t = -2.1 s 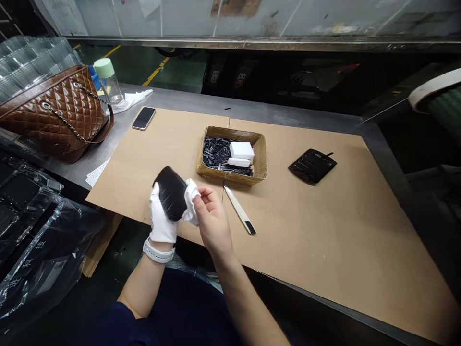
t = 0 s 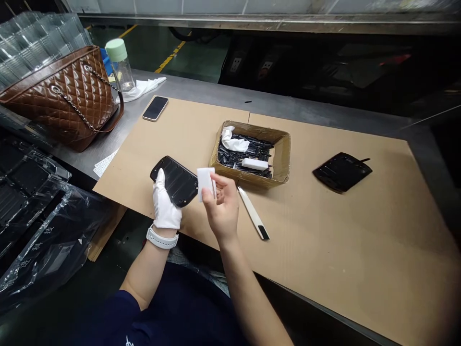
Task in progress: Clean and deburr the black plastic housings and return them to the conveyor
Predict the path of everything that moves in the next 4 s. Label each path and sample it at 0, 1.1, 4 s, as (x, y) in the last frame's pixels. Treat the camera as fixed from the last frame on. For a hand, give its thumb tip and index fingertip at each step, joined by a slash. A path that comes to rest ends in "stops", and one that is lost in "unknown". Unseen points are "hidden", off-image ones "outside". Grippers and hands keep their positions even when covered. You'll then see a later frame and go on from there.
white sponge block: (206, 183) (207, 196) (213, 198)
right hand: (201, 189)/(205, 178) (205, 197)/(222, 195) (210, 198)/(209, 195)

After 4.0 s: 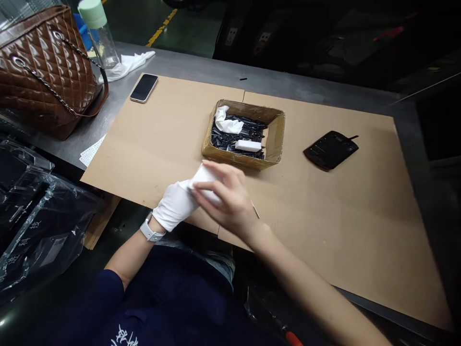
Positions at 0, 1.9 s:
left hand: (206, 186)/(205, 187) (188, 200)/(186, 202)
right hand: (201, 182)/(200, 178) (196, 198)/(198, 195)

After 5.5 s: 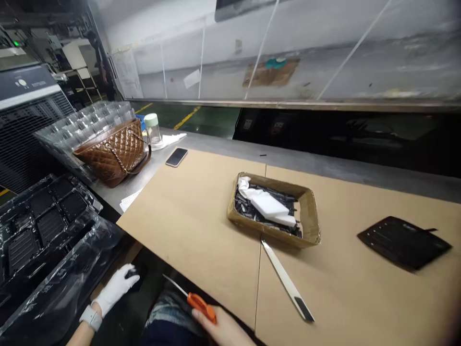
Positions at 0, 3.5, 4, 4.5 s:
black ribbed plastic housing: (132, 274) outside (227, 325) (219, 318)
orange air blow gun: (201, 307) hidden outside outside
left hand: (137, 274)/(137, 267) outside (228, 341)/(230, 326) (206, 312)/(208, 303)

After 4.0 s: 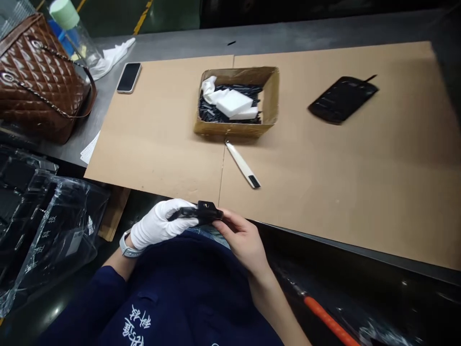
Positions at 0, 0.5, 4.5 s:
black ribbed plastic housing: (197, 213) (191, 213) (382, 58)
left hand: (197, 222)/(199, 213) (180, 212)/(183, 206) (226, 184)/(217, 180)
right hand: (211, 220)/(205, 210) (196, 217)/(194, 211) unknown

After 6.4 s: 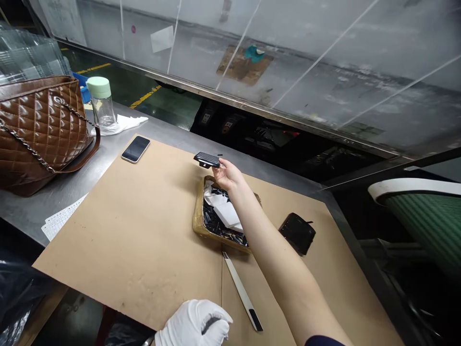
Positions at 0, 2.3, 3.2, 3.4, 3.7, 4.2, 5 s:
black ribbed plastic housing: (297, 234) (295, 232) (212, 325) outside (211, 327) (215, 302) (207, 332)
left hand: (224, 325)/(228, 323) (221, 323)/(217, 315) (207, 296)/(213, 291) unknown
right hand: (218, 158)/(220, 158) (304, 244)/(305, 246) outside outside outside outside/(252, 326) outside

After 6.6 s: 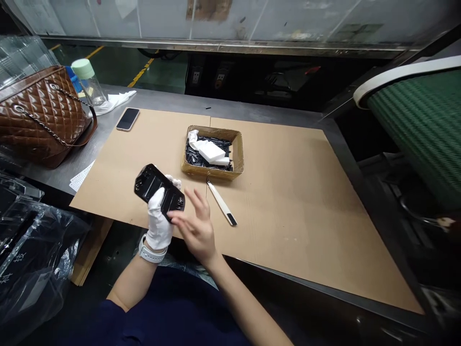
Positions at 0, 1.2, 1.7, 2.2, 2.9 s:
black ribbed plastic housing: (160, 192) (158, 208) (160, 211) (165, 210) (166, 211)
white utility knife: (222, 204) (180, 204) (172, 205) (183, 207) (172, 205)
left hand: (155, 187)/(164, 179) (141, 206)/(170, 194) (149, 214)/(173, 201) (153, 210)/(178, 199) (164, 213)/(178, 201)
right hand: (179, 219)/(171, 214) (173, 209)/(164, 187) (166, 210)/(157, 188) (173, 209)/(167, 187) (171, 210)/(162, 186)

